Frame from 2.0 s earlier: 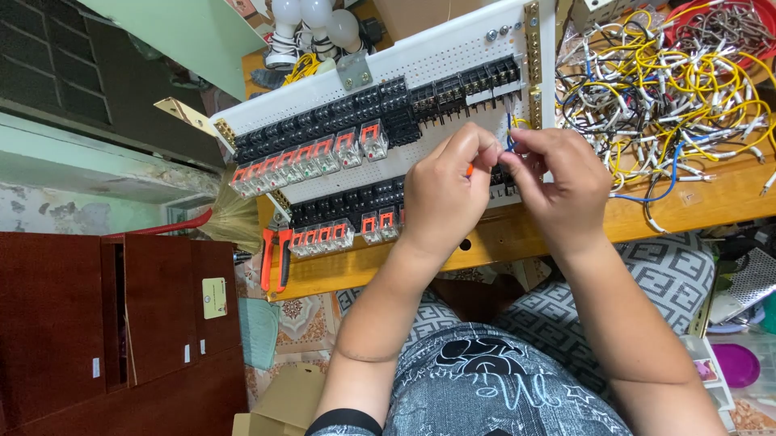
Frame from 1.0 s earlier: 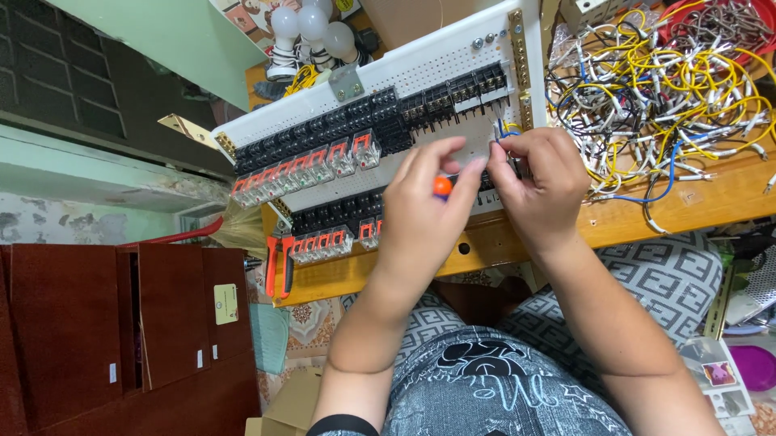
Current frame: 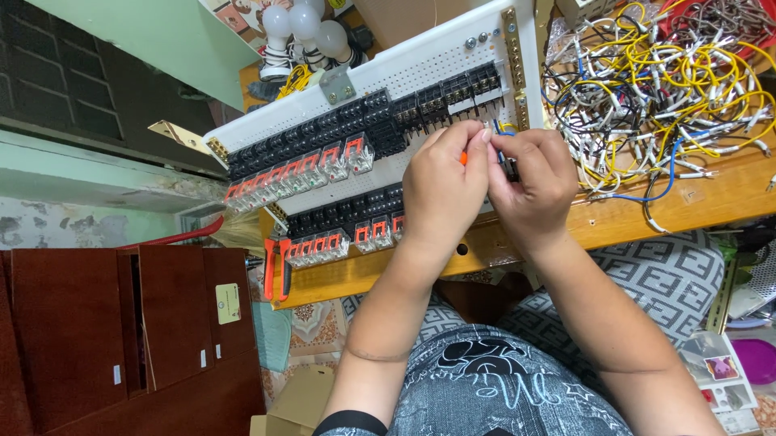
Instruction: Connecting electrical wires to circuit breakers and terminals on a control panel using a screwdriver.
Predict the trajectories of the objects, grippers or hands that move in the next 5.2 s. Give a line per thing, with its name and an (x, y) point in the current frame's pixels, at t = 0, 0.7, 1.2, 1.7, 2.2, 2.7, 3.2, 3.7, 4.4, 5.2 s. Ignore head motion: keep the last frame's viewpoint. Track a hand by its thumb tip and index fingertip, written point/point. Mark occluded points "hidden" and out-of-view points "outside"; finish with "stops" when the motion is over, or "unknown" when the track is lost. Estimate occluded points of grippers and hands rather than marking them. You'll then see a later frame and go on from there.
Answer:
orange and blue screwdriver: (463, 157) (469, 160) (460, 165) (418, 246) (402, 279) (398, 280) (399, 279) (407, 246) (452, 176) (490, 126)
left hand: (482, 132)/(486, 128) (477, 134)/(480, 127) (491, 132)/(486, 129) (457, 216)/(459, 200) (437, 253)/(442, 236) (430, 256)/(436, 238) (432, 259)/(436, 238) (393, 258)/(339, 245) (475, 231)/(459, 250) (494, 244)/(505, 211)
right hand: (493, 138)/(491, 137) (492, 135)/(497, 132) (497, 129)/(497, 134) (491, 129)/(490, 135) (485, 137)/(488, 144) (484, 126)/(488, 136) stops

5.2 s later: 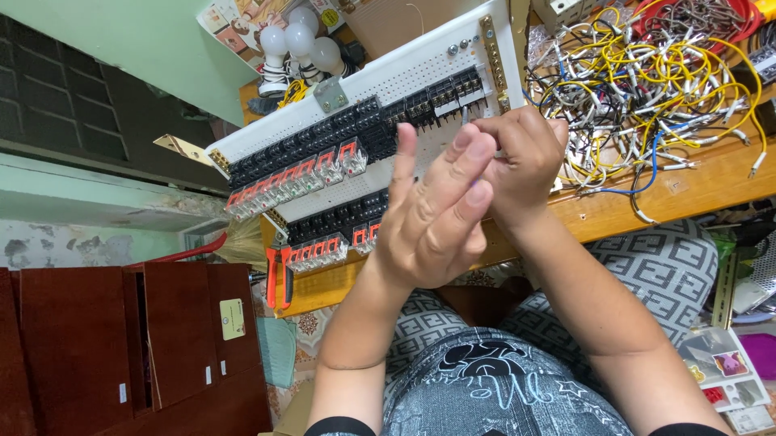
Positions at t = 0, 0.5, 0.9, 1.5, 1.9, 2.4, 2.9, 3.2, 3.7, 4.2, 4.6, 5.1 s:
orange and blue screwdriver: (466, 119) (470, 168) (453, 159) (456, 148) (455, 144) (463, 147) (455, 149) (459, 178) (465, 161) (451, 228) (470, 252) (461, 246)
left hand: (477, 229)/(482, 194) (484, 229)/(475, 236) (471, 218)/(469, 217) (447, 212)/(463, 190) (439, 211)/(458, 181) (491, 200)/(486, 167) (451, 195)/(476, 145) (461, 200)/(496, 160) (469, 193)/(495, 177) (451, 282)/(405, 303) (489, 300)/(471, 306) (476, 294)/(457, 307)
right hand: (470, 124)/(475, 133) (475, 120)/(476, 125) (475, 118)/(474, 125) (471, 121)/(474, 128) (473, 126)/(475, 129) (465, 128)/(476, 134) (494, 121)/(493, 149) (485, 121)/(492, 143) (470, 128)/(475, 130) (487, 159)/(508, 122) (503, 151)/(508, 130) (511, 163)/(503, 161)

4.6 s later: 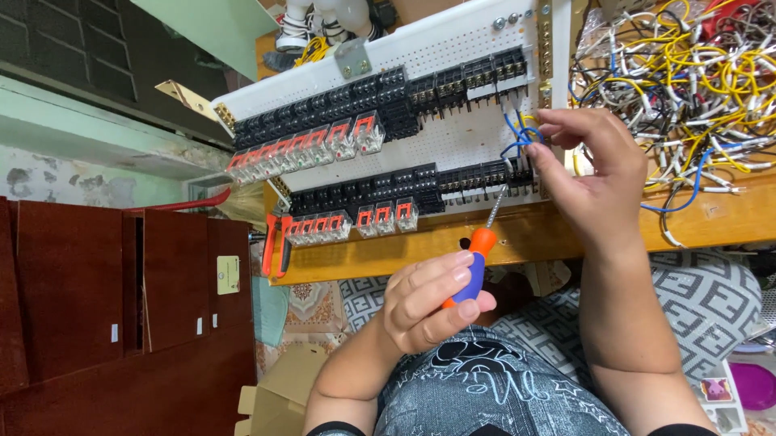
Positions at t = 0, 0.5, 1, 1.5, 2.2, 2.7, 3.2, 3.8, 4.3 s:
orange and blue screwdriver: (480, 246) (471, 239) (470, 232) (472, 238) (456, 252) (475, 199) (508, 190) (451, 163) (451, 176)
left hand: (492, 299)/(474, 304) (478, 290)/(458, 303) (477, 281)/(457, 291) (484, 290)/(465, 295) (465, 303)/(436, 318) (474, 246)/(454, 242) (522, 233)/(524, 221) (426, 180)/(417, 145) (426, 192)/(425, 164)
right hand: (533, 141)/(542, 117) (539, 155)/(531, 152) (511, 162)/(519, 162) (518, 129)/(530, 143) (528, 138)/(529, 140) (531, 138)/(535, 126) (553, 139)/(550, 150) (533, 160)/(528, 137) (501, 155)/(541, 124)

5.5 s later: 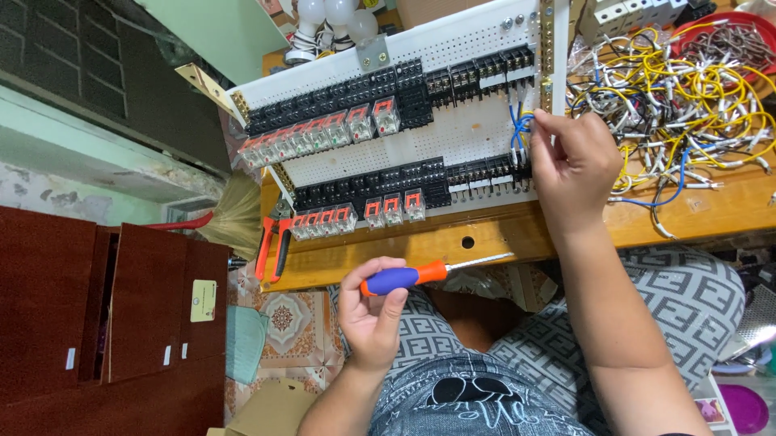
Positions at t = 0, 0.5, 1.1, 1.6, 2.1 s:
orange and blue screwdriver: (430, 272) (421, 297) (418, 290) (497, 232) (512, 236)
left hand: (401, 291)/(380, 266) (393, 311)/(375, 283) (421, 339)/(390, 320) (517, 287)/(488, 296) (543, 279)/(564, 300)
right hand: (538, 121)/(537, 116) (530, 132)/(532, 115) (541, 125)/(545, 117) (553, 143)/(577, 113) (546, 154)/(572, 116)

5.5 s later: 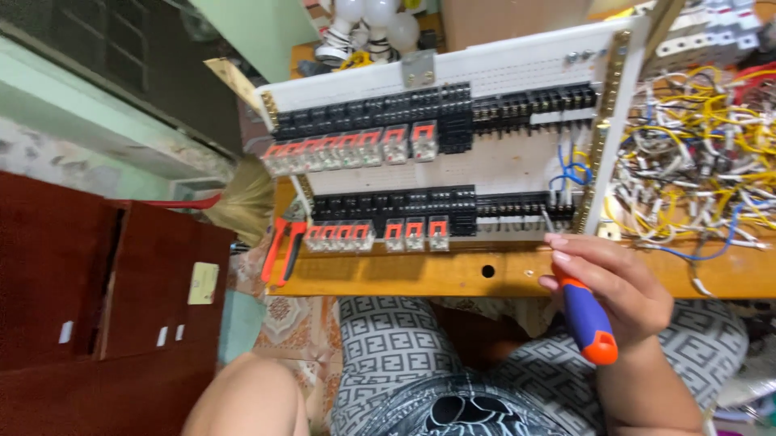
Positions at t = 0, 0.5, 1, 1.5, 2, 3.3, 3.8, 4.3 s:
orange and blue screwdriver: (574, 288) (572, 278) (575, 271) (558, 276) (566, 278) (544, 284) (544, 274) (555, 278)
right hand: (542, 279)/(558, 257) (547, 271)/(562, 254) (549, 270)/(566, 249) (592, 298)/(578, 280) (557, 242)/(581, 207) (543, 220)/(552, 203) stops

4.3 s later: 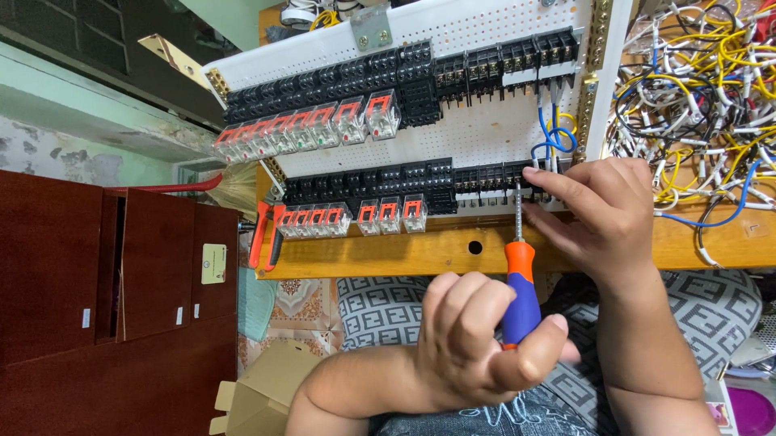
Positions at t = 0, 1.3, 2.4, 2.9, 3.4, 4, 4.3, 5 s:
orange and blue screwdriver: (519, 266) (509, 278) (531, 267) (546, 263) (532, 256) stops
left hand: (575, 356)/(555, 322) (583, 383)/(526, 324) (585, 338)/(567, 297) (598, 365)/(621, 356) (582, 352)/(596, 344) (565, 359)/(615, 352) (566, 406)/(620, 343) (569, 377)/(619, 326)
right hand: (523, 197)/(530, 173) (522, 197)/(531, 173) (513, 225)/(513, 209) (551, 220)/(515, 205) (517, 230)/(513, 209) (559, 239)/(514, 208) (539, 238)/(509, 209) (553, 236)/(521, 214)

